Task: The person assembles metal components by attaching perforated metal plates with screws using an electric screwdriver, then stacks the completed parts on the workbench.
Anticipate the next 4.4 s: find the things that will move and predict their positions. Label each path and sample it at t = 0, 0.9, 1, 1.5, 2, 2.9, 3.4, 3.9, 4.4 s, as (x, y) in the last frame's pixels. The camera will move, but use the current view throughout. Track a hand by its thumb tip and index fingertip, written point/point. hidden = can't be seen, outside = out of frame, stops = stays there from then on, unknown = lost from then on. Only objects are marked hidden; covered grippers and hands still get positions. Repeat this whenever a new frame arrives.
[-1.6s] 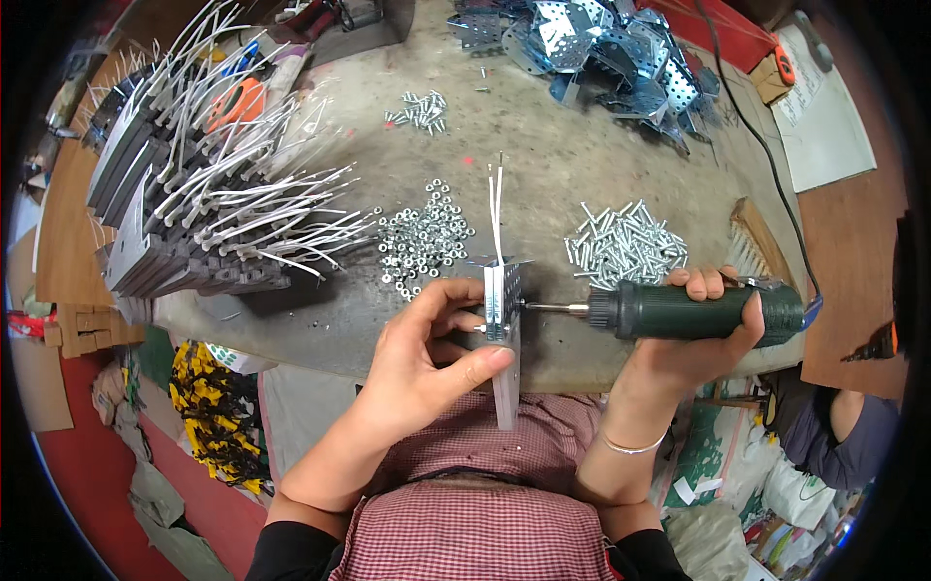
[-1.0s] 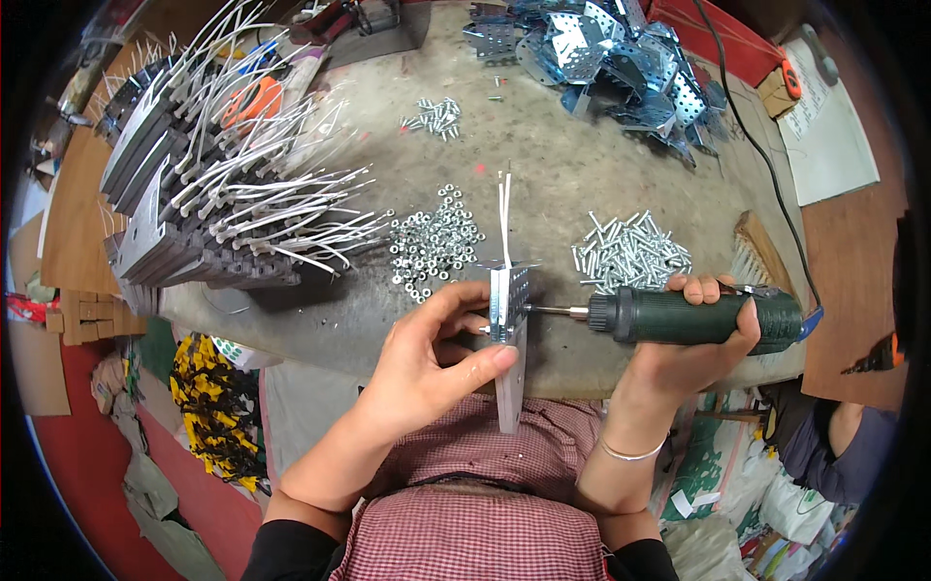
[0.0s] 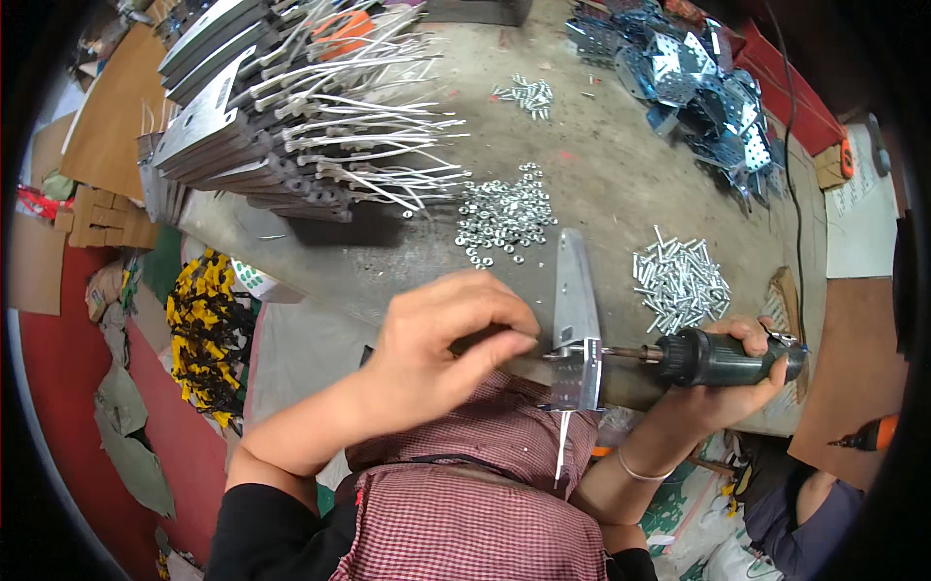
green electric screwdriver: (720, 359) (711, 376) (711, 379) (840, 343) hidden hidden (827, 324) stops
triangular metal component with white wires: (576, 320) (573, 316) (570, 324) (576, 322) (350, 260) (125, 179) hidden hidden hidden
triangular metal component with white wires: (201, 118) (201, 118) (201, 118) (201, 118) (201, 118) (201, 118) (388, 332) (548, 403) (559, 368)
perforated metal plate: hidden hidden hidden hidden hidden (786, 235) (588, 446) (578, 372) (584, 322)
left hand: (519, 338)/(519, 329) (547, 361)/(554, 349) (548, 359)/(552, 349) (542, 341)/(579, 337) (285, 331)/(396, 207) (138, 156)/(96, 140) (396, 336)/(401, 273) (556, 364)/(569, 321) (566, 340)/(570, 279)
right hand: (781, 354)/(768, 326) (790, 365)/(774, 337) (790, 369)/(776, 341) (871, 310)/(851, 290) (806, 263)/(815, 229) (797, 258)/(798, 248) (638, 471)/(627, 433) (721, 336)/(728, 335) (720, 325)/(733, 311)

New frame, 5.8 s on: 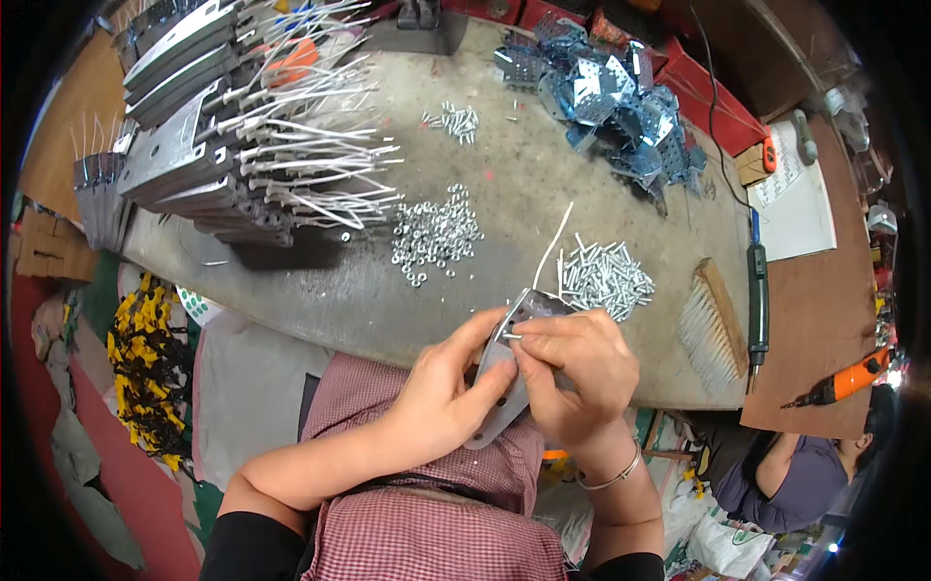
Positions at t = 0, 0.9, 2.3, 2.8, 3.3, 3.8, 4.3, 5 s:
green electric screwdriver: (758, 302) (758, 302) (758, 302) (758, 302) (761, 297) (782, 289) (741, 346) (658, 339)
triangular metal component with white wires: (509, 370) (526, 339) (514, 340) (513, 327) (508, 339) stops
perforated metal plate: (535, 312) (563, 295) (551, 290) (526, 294) stops
left hand: (508, 364)/(505, 315) (559, 77)/(557, 59) (482, 264)/(479, 250) (510, 357)/(501, 303) (516, 363)/(500, 300) (377, 319)/(385, 286) (411, 307)/(418, 295) (487, 317)/(492, 304)
right hand: (521, 351)/(531, 340) (501, 366)/(567, 301) (508, 362)/(569, 292) (471, 374)/(540, 300) (756, 336)/(774, 315) (776, 317)/(788, 304) (804, 354)/(786, 266) (719, 330)/(703, 308)

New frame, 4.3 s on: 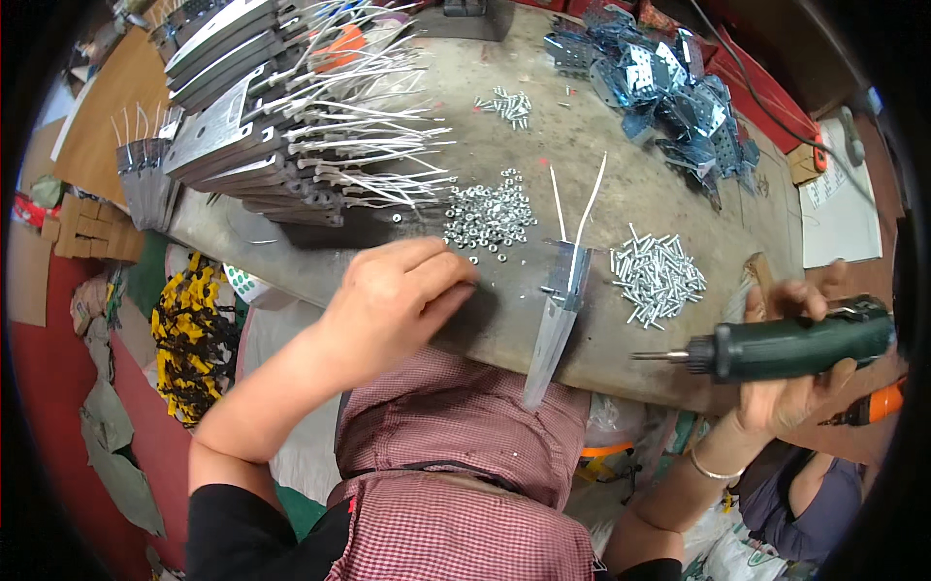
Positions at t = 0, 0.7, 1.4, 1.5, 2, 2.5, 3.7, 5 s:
green electric screwdriver: (786, 349) (704, 337) (700, 338) (697, 341) (700, 340) (691, 331) (699, 349) (691, 351)
triangular metal component with white wires: (556, 324) (553, 326) (550, 325) (551, 327) (550, 323) (530, 323) (552, 318) (549, 316)
perforated metal plate: (580, 277) (576, 279) (571, 276) (570, 278) (572, 277) (553, 278) (569, 368) (559, 366)
perforated metal plate: (561, 273) (558, 275) (554, 275) (555, 277) (556, 278) (527, 281) (547, 372) (542, 371)
left hand: (456, 291)/(464, 278) (533, 304)/(538, 290) (540, 314)/(541, 296) (538, 320)/(537, 305) (542, 330)/(531, 305) (537, 334)/(518, 278) (530, 354)/(531, 341) (529, 355)/(532, 335)
right hand: (846, 361)/(833, 265) (765, 331)/(750, 306) (763, 334)/(748, 308) (764, 336)/(748, 312) (766, 345)/(755, 311) (750, 329)/(735, 299) (762, 335)/(745, 309) (758, 336)/(743, 309)

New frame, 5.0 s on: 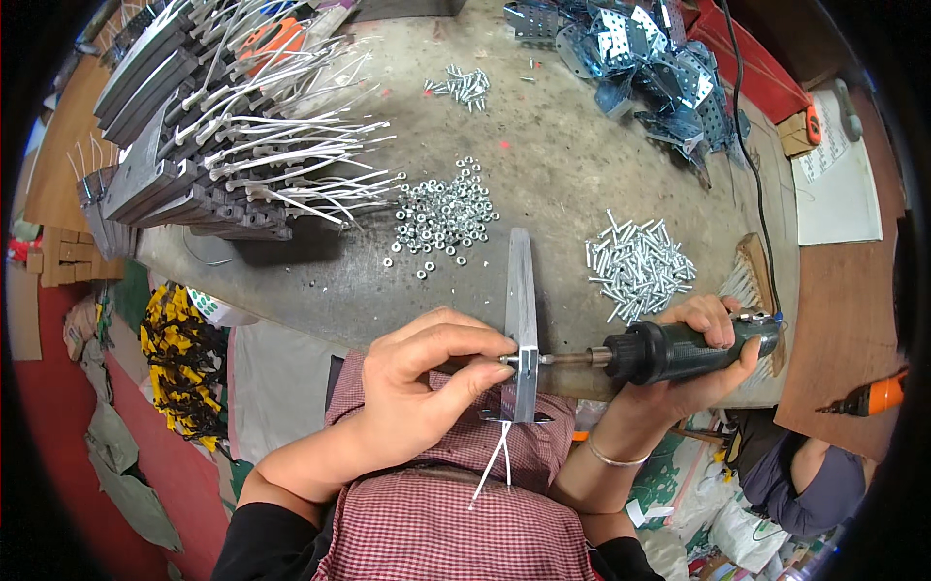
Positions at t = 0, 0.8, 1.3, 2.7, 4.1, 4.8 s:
green electric screwdriver: (684, 350) (683, 351) (685, 350) hidden (801, 290) (801, 290)
triangular metal component with white wires: (522, 325) (520, 325) (520, 324) (57, 233) hidden hidden
triangular metal component with white wires: (138, 163) (138, 163) (138, 163) (138, 163) (453, 387) (513, 390)
perforated metal plate: (531, 388) (530, 387) (530, 388) (50, 211) hidden hidden
perforated metal plate: (514, 389) (512, 389) (513, 390) (45, 227) hidden hidden
perforated metal plate: hidden hidden hidden hidden outside (535, 335)
left hand: (501, 370)/(502, 349) (496, 367)/(502, 352) (498, 367)/(505, 357) (68, 230)/(37, 225) (440, 359)/(459, 326) (506, 349)/(519, 317)
right hand: (756, 336)/(741, 307) (758, 337)/(739, 308) (768, 345)/(750, 318) (720, 167)/(723, 164) outside/(518, 580) (648, 334)/(654, 316)

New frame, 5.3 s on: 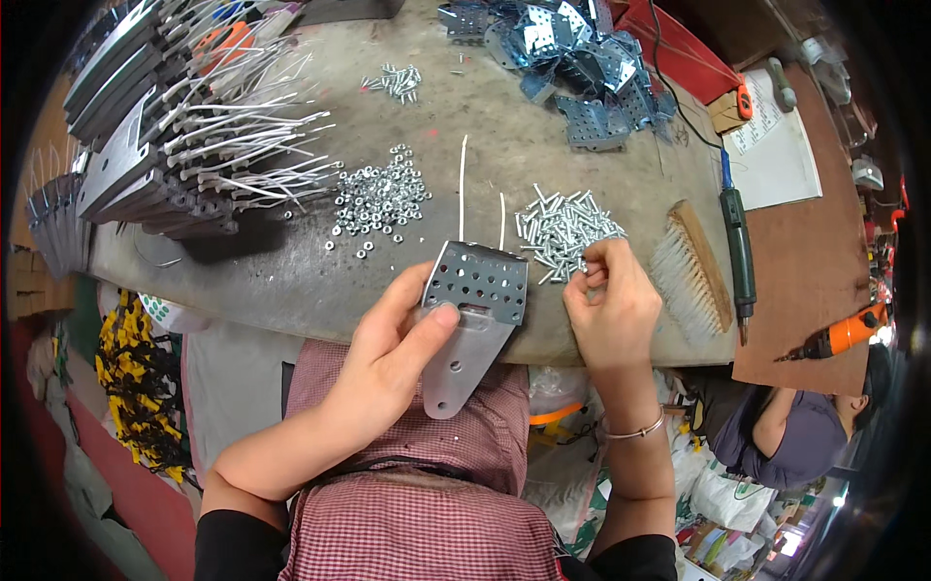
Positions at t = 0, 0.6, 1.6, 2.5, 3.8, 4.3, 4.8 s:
green electric screwdriver: (738, 250) (738, 250) (738, 250) (738, 250) (738, 250) (740, 242) (776, 287)
triangular metal component with white wires: (468, 337) (475, 344) (500, 294) (500, 305) (472, 309) (456, 309) (460, 310)
perforated metal plate: (479, 282) (492, 280) (510, 257) (521, 253) (494, 259) (477, 257) (473, 257)
left hand: (454, 309)/(463, 272) (462, 305)/(475, 286) (591, 134)/(603, 125) (497, 79)/(504, 80) (473, 332)/(456, 274) (465, 338)/(440, 264) (466, 339)/(446, 274)
right hand: (582, 273)/(590, 264) (539, 331)/(536, 316) (473, 338)/(537, 260) (484, 334)/(539, 257) (437, 359)/(505, 267) (741, 282)/(759, 256) (776, 295)/(772, 234)

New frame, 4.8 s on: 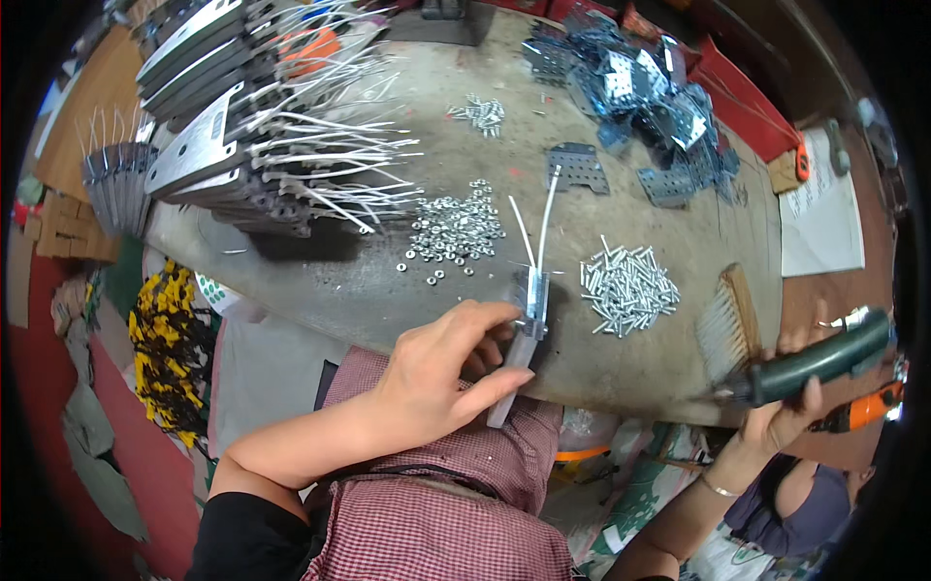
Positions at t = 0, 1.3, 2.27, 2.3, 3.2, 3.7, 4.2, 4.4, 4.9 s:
green electric screwdriver: (812, 363) (681, 358) (681, 358) (683, 359) (679, 369) (678, 363) (697, 372) (676, 371) (676, 366)
triangular metal component with white wires: (521, 349) (537, 354) (534, 353) (533, 354) (533, 360) (514, 359) (551, 346) (533, 321) (506, 318)
perforated metal plate: (541, 301) (566, 308) (556, 311) (556, 313) (550, 321) (521, 318) (568, 402) (544, 374) (515, 369)
perforated metal plate: (525, 296) (544, 302) (537, 303) (537, 305) (534, 314) (500, 319) (543, 411) (529, 375) (493, 365)
left hand: (522, 377)/(515, 314) (428, 294)/(428, 272) (516, 340)/(519, 328) (515, 341)/(517, 328) (526, 355)/(521, 344) (517, 371)/(496, 312) (503, 397)/(544, 386) (485, 400)/(513, 379) (462, 314)/(467, 306)
right hand: (810, 372)/(817, 309) (749, 355)/(729, 327) (747, 354)/(729, 328) (747, 355)/(730, 329) (754, 372)/(737, 352) (748, 374)/(729, 335) (772, 367)/(756, 332) (743, 368)/(728, 337) (748, 363)/(731, 333)

